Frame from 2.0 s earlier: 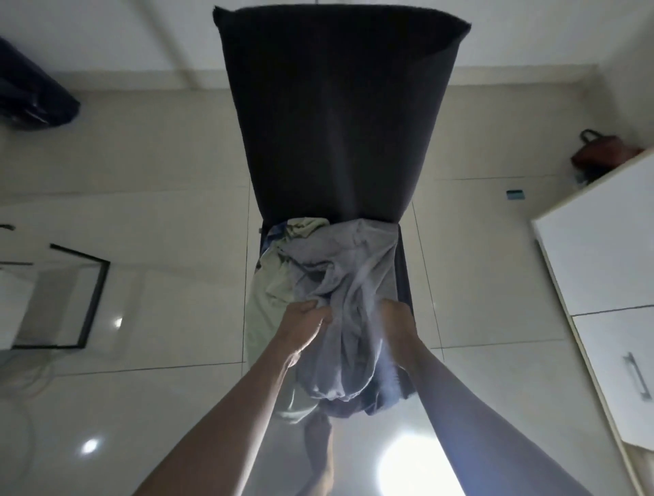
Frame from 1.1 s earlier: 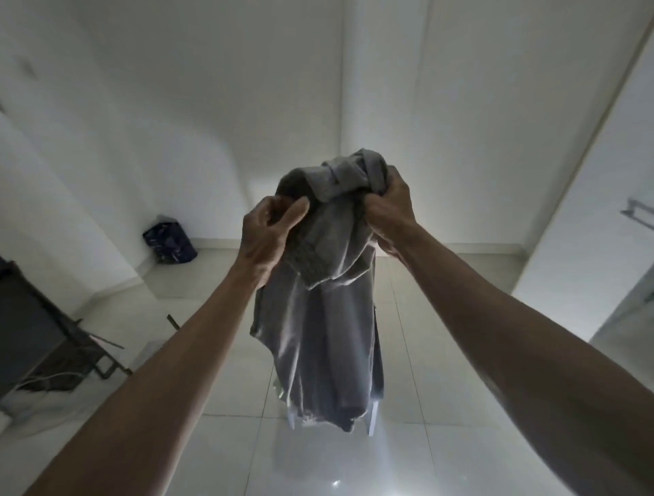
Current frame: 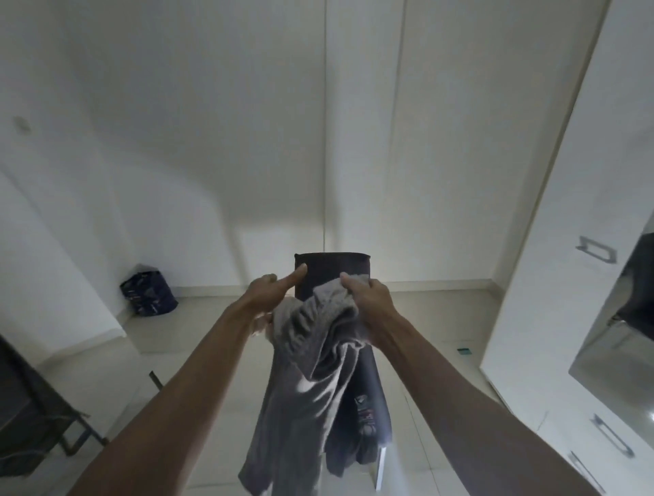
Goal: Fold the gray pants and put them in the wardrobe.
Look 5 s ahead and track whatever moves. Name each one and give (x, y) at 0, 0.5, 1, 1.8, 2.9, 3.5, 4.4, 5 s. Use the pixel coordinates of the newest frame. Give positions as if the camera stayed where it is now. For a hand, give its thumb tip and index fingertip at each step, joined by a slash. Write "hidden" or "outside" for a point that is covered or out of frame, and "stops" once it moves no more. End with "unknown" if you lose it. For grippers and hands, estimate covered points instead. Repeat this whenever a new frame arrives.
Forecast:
gray sweatpants: (307, 378) (350, 376) (335, 346) (316, 347) (334, 348) (334, 342) (385, 346) (379, 378)
left hand: (312, 263)/(287, 285) (334, 288)/(336, 280) (292, 265)/(288, 253) (305, 247)/(313, 235) (341, 224)/(326, 240) (305, 239)/(303, 234) (325, 232)/(337, 237) (322, 280)/(331, 290)
right hand: (342, 277)/(346, 285) (341, 272)/(344, 267) (388, 243)/(397, 248) (329, 231)/(326, 243) (337, 234)/(324, 235) (347, 232)/(347, 216) (398, 249)/(394, 233) (397, 296)/(400, 293)

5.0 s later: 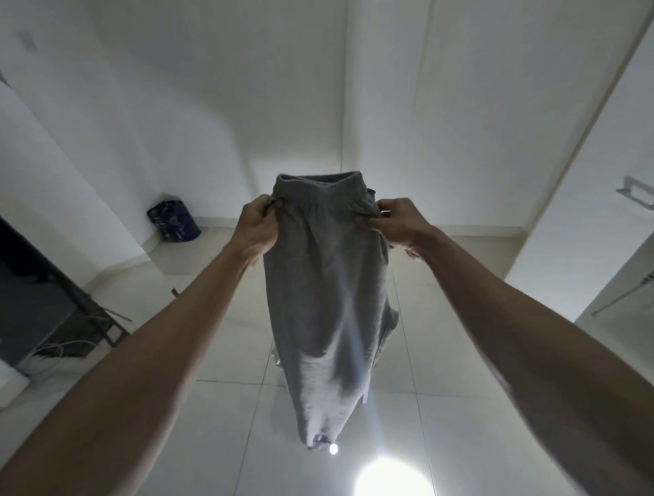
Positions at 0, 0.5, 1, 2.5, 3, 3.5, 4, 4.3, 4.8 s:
gray sweatpants: (327, 302) (314, 292) (323, 299) (325, 326) (325, 343) (319, 365) (318, 377) (318, 374) (327, 340)
left hand: (277, 200)/(286, 211) (292, 245)/(291, 253) (312, 260)/(313, 265) (304, 366)/(289, 364) (309, 394)/(305, 392) (301, 435)/(295, 436) (300, 442)/(296, 449) (304, 429)/(300, 435) (314, 376)/(285, 361)
right hand: (356, 221)/(360, 219) (340, 253)/(341, 256) (346, 265)/(346, 269) (339, 364)/(347, 372) (325, 401)/(334, 395) (323, 452)/(324, 450) (329, 431)/(331, 434) (327, 426)/(333, 424) (326, 372)/(340, 362)

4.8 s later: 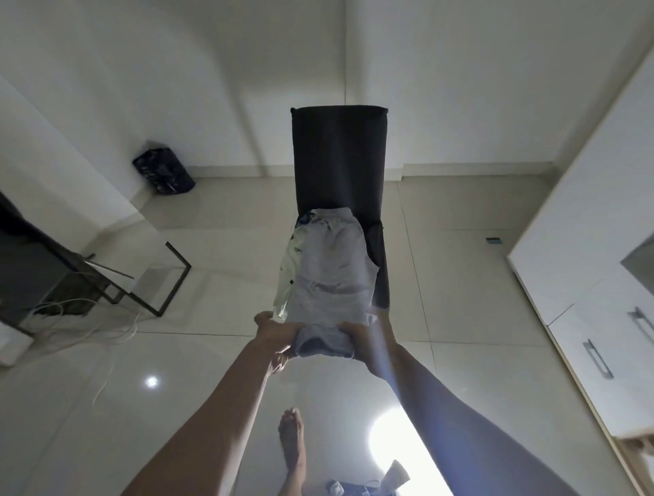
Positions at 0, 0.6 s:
gray sweatpants: (332, 286) (328, 252)
left hand: (316, 329)/(282, 312) (318, 257)/(313, 247)
right hand: (332, 324)/(349, 312) (345, 254)/(347, 246)

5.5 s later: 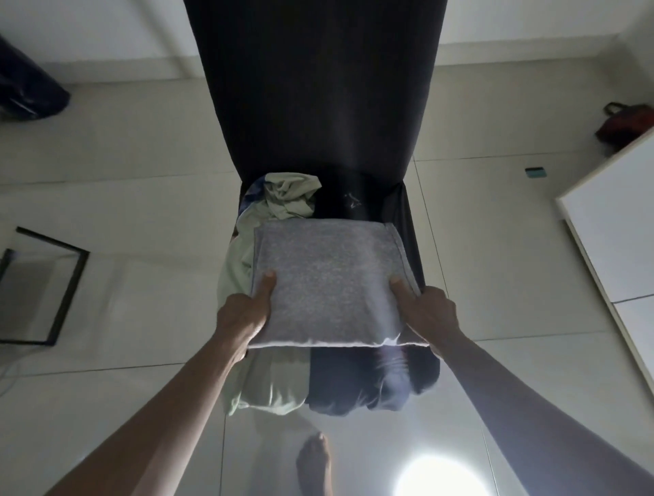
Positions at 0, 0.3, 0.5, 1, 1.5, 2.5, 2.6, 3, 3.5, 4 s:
gray sweatpants: (332, 284) (332, 282) (330, 274) (376, 272) hidden hidden hidden hidden outside outside
left hand: (271, 268)/(256, 305) (280, 264)/(275, 290) (281, 258)/(283, 279) (309, 244)/(305, 265) unknown
right hand: (392, 275)/(413, 300) (383, 282)/(390, 299) (383, 261)/(379, 283) (455, 287)/(450, 295) unknown

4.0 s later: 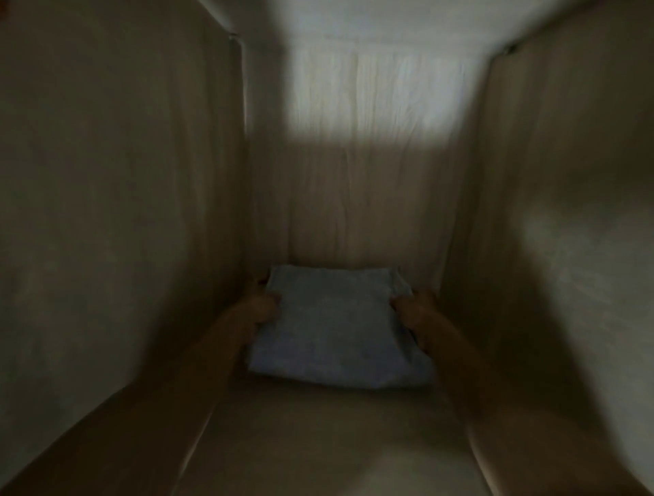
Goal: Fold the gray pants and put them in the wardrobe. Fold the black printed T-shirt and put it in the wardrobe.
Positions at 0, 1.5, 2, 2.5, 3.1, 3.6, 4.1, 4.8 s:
left hand: (274, 303)/(270, 293) (308, 299)/(289, 306) unknown
right hand: (391, 297)/(400, 296) (372, 324)/(389, 305) unknown

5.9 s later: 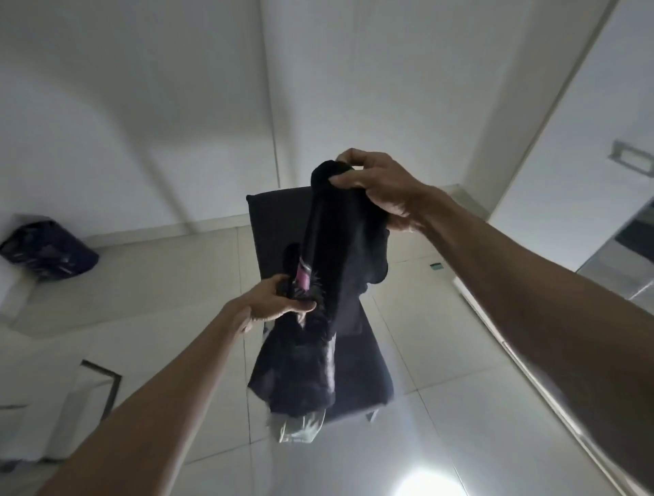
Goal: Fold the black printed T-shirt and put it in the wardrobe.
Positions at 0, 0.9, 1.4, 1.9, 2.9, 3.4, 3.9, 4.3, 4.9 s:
black cat-print T-shirt: (322, 291) outside outside outside (387, 443) (331, 347) (327, 358) (326, 356) (320, 363)
left hand: (316, 312)/(302, 290) outside outside outside (259, 396)/(248, 403) (261, 320)/(261, 326) (263, 321)/(261, 326) (271, 329)/(262, 323) (270, 388)/(267, 378)
right hand: (334, 184)/(338, 180) outside outside outside (453, 331)/(461, 339) (382, 290)/(378, 291) (362, 294)/(361, 294) (349, 306)/(354, 297) (329, 394)/(333, 386)

